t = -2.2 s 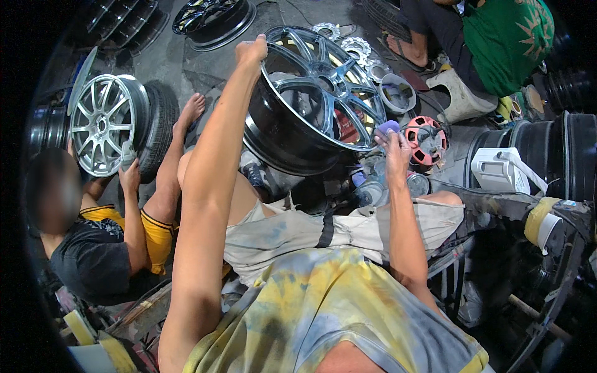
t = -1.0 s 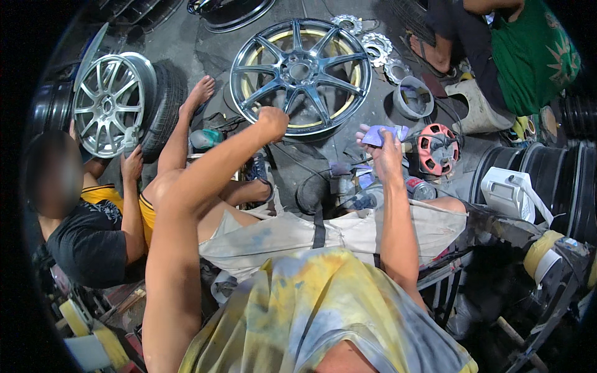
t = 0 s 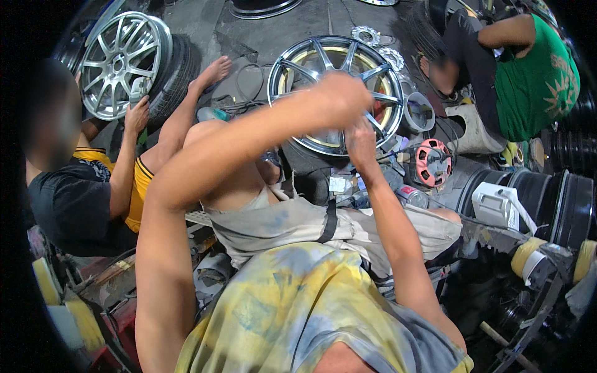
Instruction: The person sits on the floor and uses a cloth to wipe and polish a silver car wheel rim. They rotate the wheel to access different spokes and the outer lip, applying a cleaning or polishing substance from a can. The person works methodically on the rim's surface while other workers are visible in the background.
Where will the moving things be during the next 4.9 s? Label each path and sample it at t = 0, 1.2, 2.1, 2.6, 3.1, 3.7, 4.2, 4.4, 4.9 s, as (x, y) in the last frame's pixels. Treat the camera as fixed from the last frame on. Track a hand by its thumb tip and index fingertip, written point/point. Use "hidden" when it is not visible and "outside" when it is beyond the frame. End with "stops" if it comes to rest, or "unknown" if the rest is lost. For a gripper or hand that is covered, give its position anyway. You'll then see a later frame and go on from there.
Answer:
small purple polishing pad: hidden (348, 107) (322, 120) (332, 155) (329, 146) (338, 145) (323, 144) (307, 145) (308, 141)
left hand: (348, 118)/(343, 110) (339, 233)/(329, 230) (334, 218)/(334, 207) (320, 231)/(312, 220) (322, 233)/(316, 219) (311, 230)/(307, 217) (313, 234)/(311, 221) (312, 230)/(311, 216) (312, 236)/(310, 225)
right hand: (350, 133)/(347, 126) (349, 116)/(342, 107) (329, 132)/(312, 120) (335, 163)/(328, 152) (327, 154)/(318, 146) (336, 148)/(332, 144) (324, 148)/(322, 142) (312, 150)/(305, 139) (312, 147)/(307, 138)

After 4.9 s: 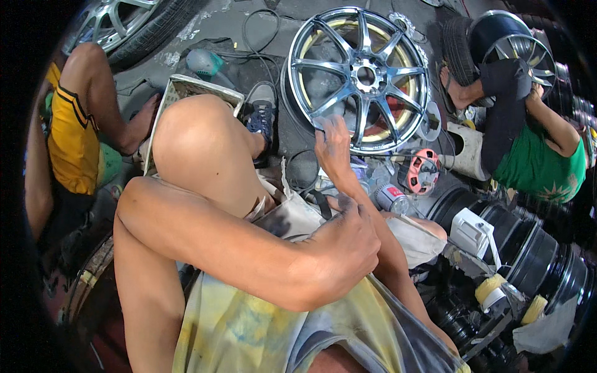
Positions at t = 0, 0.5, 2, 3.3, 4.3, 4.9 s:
small purple polishing pad: (321, 125) (310, 107) (365, 143) (369, 156) (364, 140) (421, 143)
left hand: (334, 260)/(330, 244) (332, 252)/(327, 240) (344, 245)/(342, 236) (339, 244)/(337, 235) (353, 163)/(345, 150) (410, 146)/(407, 138)
right hand: (323, 133)/(320, 122) (309, 115)/(307, 110) (374, 149)/(372, 146) (373, 164)/(371, 155) (367, 146)/(362, 142) (418, 160)/(422, 149)

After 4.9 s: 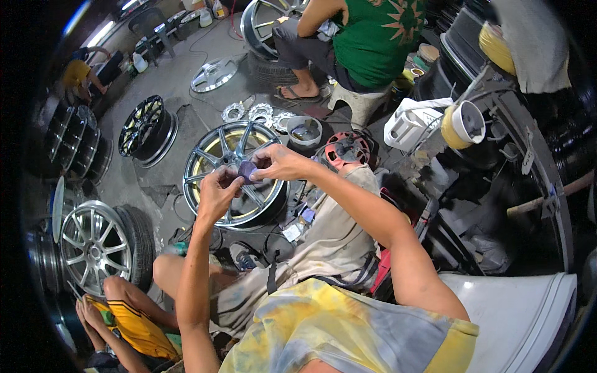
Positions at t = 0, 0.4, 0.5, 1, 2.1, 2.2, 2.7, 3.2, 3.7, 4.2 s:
small purple polishing pad: (247, 171) (261, 180) (262, 179) (268, 174) (293, 141) (291, 155) (290, 157) (287, 146) (293, 156) (290, 149)
left hand: (244, 180)/(241, 180) (254, 184)/(253, 184) (256, 191)/(254, 187) (256, 237)/(254, 234) (248, 219)/(243, 216) (245, 218)/(240, 212) (227, 217)/(225, 209) (266, 215)/(267, 210) (292, 205)/(294, 203) (277, 211)/(276, 205)
right hand: (253, 179)/(257, 170) (260, 188)/(259, 191) (265, 185)/(268, 185) (270, 180)/(280, 173) (295, 143)/(293, 137) (292, 159)/(287, 152) (295, 159)/(289, 152) (293, 154)/(290, 150) (295, 158)/(296, 158) (293, 155)/(294, 155)

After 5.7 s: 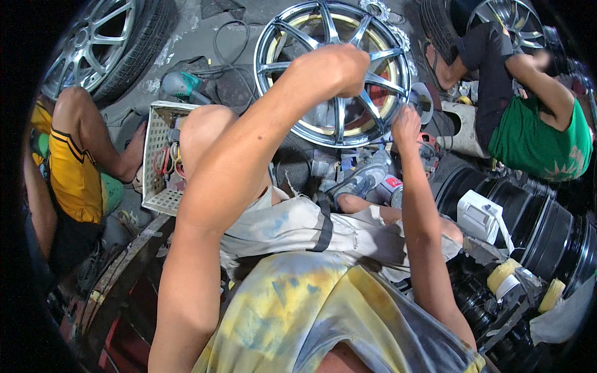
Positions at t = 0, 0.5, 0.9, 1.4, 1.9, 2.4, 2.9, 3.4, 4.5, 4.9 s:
small purple polishing pad: (401, 109) (392, 123) (393, 134) (378, 133) (350, 147) (382, 166) (380, 159) (368, 155) (406, 98) (356, 135)
left hand: (354, 78)/(344, 74) (354, 76)/(345, 70) (344, 71)/(336, 62) (353, 76)/(340, 69) (335, 72)/(320, 64) (318, 96)/(308, 89) (305, 106)/(292, 99) (288, 80)/(281, 63) (289, 51)/(272, 54) (298, 57)/(281, 55)
right hand: (398, 114)/(399, 114) (390, 122)/(394, 122) (391, 137)/(392, 135) (372, 142)/(373, 141) (352, 148)/(354, 148) (380, 175)/(381, 172) (373, 169)/(376, 170) (373, 163)/(374, 161) (403, 103)/(402, 105) (361, 136)/(352, 133)

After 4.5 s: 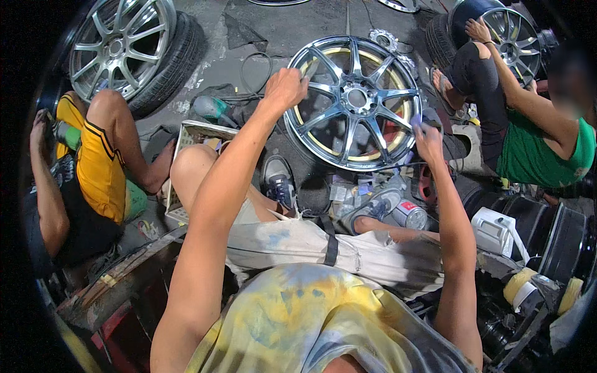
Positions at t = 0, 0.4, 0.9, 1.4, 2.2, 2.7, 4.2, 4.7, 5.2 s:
chrome nine-spoke wheel rim with yellow inner band: (354, 102) (350, 101) (354, 116) stops
small purple polishing pad: (416, 123) (371, 160) (420, 120) (398, 118) (351, 116) (348, 126) (344, 132) (343, 120) (319, 148)
left hand: (308, 82)/(293, 84) (317, 87)/(302, 85) (353, 160)/(343, 157) (390, 112)/(386, 110) (341, 54)/(330, 53) (346, 63)/(337, 55) (323, 68)/(319, 65) (320, 66)/(311, 66) (299, 59)/(293, 58)
right hand: (414, 127)/(413, 130) (375, 160)/(367, 158) (422, 123)/(416, 121) (399, 124)/(397, 113) (346, 119)/(345, 116) (347, 126)/(345, 122) (344, 144)/(340, 136) (348, 135)/(341, 130) (335, 151)/(329, 147)

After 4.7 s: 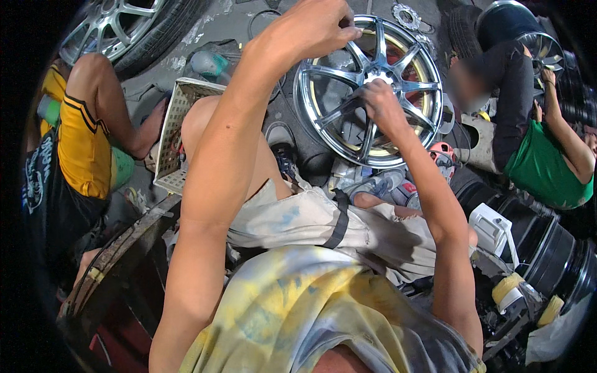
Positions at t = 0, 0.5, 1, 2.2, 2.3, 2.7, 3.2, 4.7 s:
small purple polishing pad: (362, 92) (332, 119) (398, 153) (369, 153) (366, 149) (374, 139) (376, 114) (366, 126)
left hand: (360, 32)/(347, 30) (338, 20)/(327, 17) (372, 39)/(358, 33) (430, 72)/(419, 65) (428, 71)/(416, 63) (414, 64)/(402, 56) (423, 77)/(411, 72) (405, 55)/(393, 46)
right hand: (365, 109)/(358, 103) (350, 124)/(343, 119) (398, 152)/(395, 143) (368, 164)/(368, 142) (370, 159)/(369, 138) (370, 148)/(373, 129) (373, 128)/(374, 110) (362, 140)/(364, 138)

